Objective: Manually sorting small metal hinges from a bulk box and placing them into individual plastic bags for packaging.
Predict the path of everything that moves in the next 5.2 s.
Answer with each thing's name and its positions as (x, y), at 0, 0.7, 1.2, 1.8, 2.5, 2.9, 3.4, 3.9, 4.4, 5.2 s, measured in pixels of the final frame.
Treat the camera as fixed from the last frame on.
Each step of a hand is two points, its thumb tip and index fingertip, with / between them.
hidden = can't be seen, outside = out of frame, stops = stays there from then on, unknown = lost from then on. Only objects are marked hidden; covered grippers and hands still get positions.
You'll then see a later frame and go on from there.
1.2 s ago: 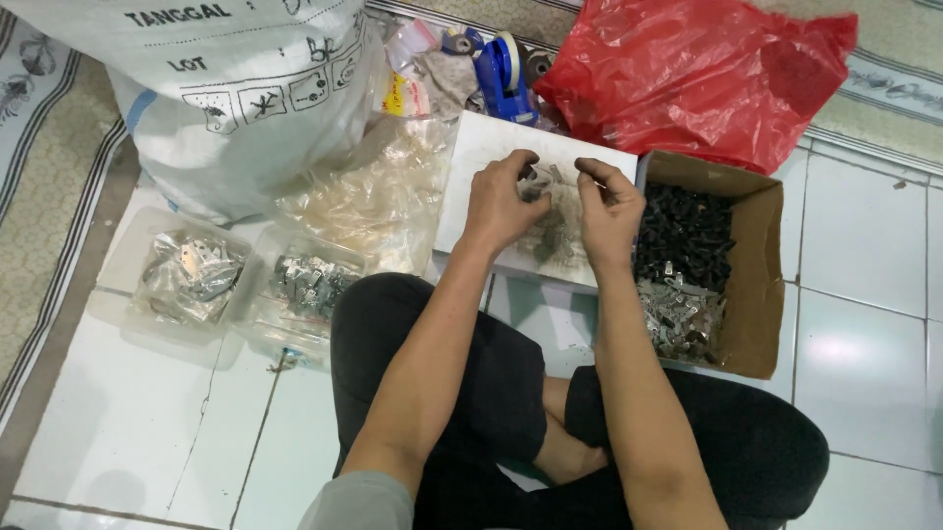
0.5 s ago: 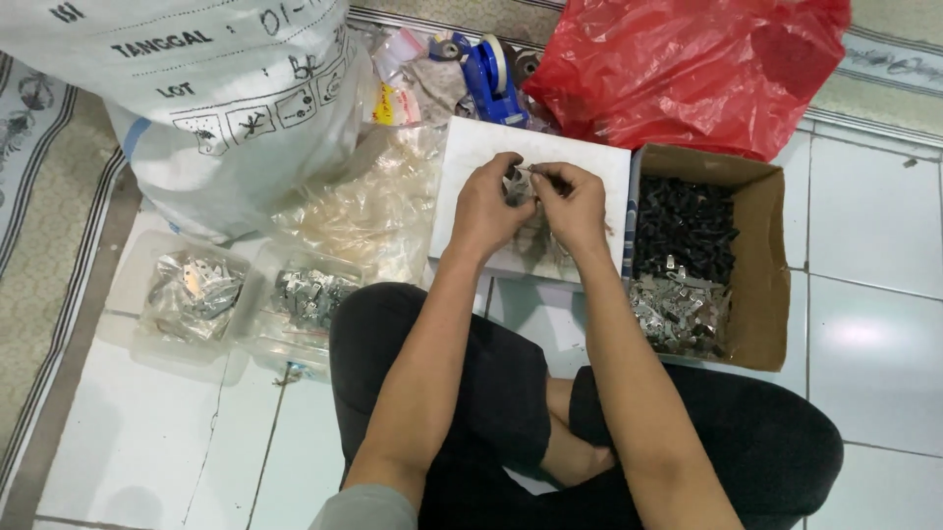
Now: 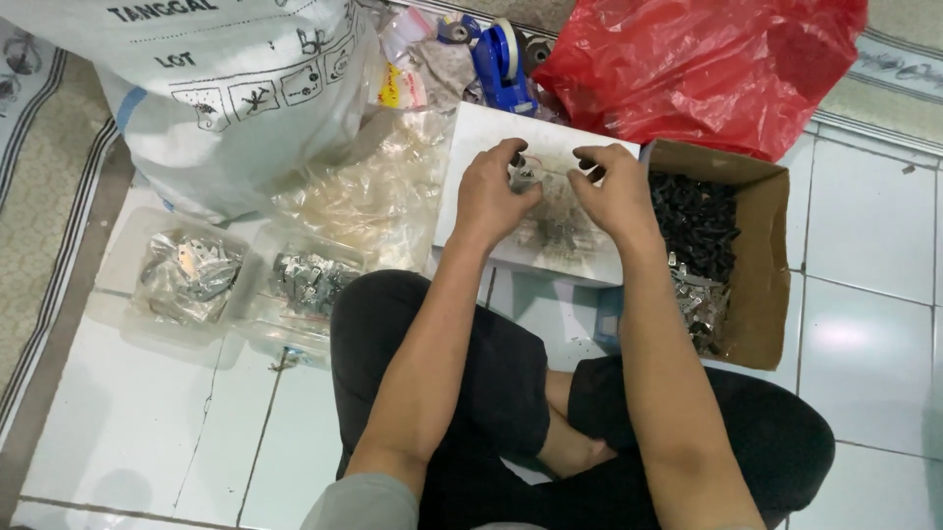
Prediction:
small clear plastic bag of hinges: (523, 174) (524, 174) (525, 175) (524, 175) (533, 185) (530, 178) (527, 178) (526, 181) (528, 182) (523, 193)
small metal hinge: hidden (573, 232) (573, 232) (567, 235) (540, 176) hidden hidden hidden hidden hidden
left hand: (537, 190)/(525, 147) (539, 188)/(526, 147) (541, 188)/(529, 148) (539, 187)/(528, 147) (545, 201)/(540, 155) (543, 195)/(534, 148) (541, 195)/(529, 150) (541, 195)/(529, 149) (543, 196)/(532, 150) (545, 210)/(533, 175)
right hand: (573, 171)/(576, 149) (579, 230)/(574, 216) (581, 220)/(580, 210) (559, 240)/(567, 226) (546, 184)/(541, 173) (577, 179)/(572, 165) (566, 212)/(559, 205) (601, 176)/(599, 163) (569, 214)/(569, 211) (568, 249)/(580, 228)

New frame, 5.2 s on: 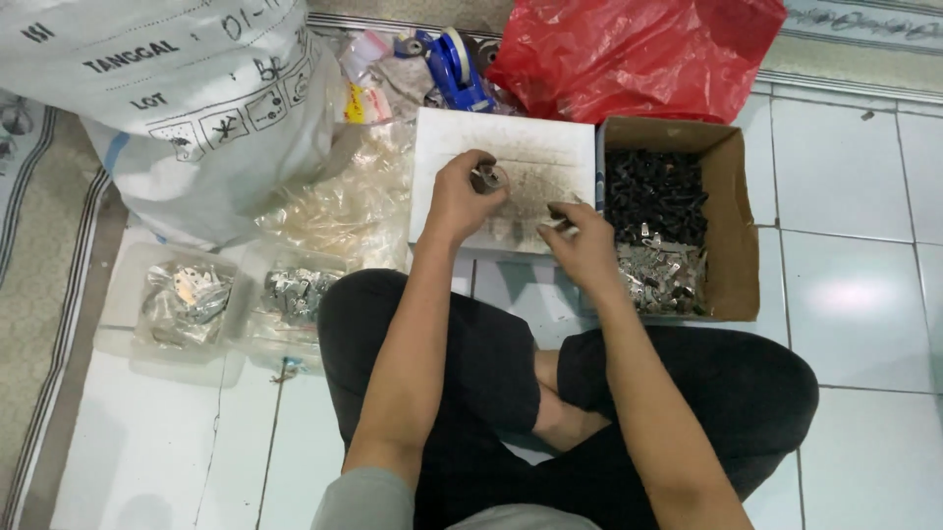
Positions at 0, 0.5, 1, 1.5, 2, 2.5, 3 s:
small clear plastic bag of hinges: (486, 180) (514, 202) (560, 235) (607, 305) (611, 351) (624, 334) (549, 251)
left hand: (509, 192)/(494, 162) (507, 194)/(509, 183) (566, 218)/(568, 207) (612, 270)/(616, 266) (606, 314)/(603, 319) (629, 343)/(597, 327) (537, 255)/(525, 246)
right hand: (539, 228)/(547, 207) (532, 190)/(530, 177) (575, 217)/(575, 208) (629, 277)/(623, 275) (643, 324)/(636, 327) (645, 314)/(649, 325) (577, 236)/(570, 240)

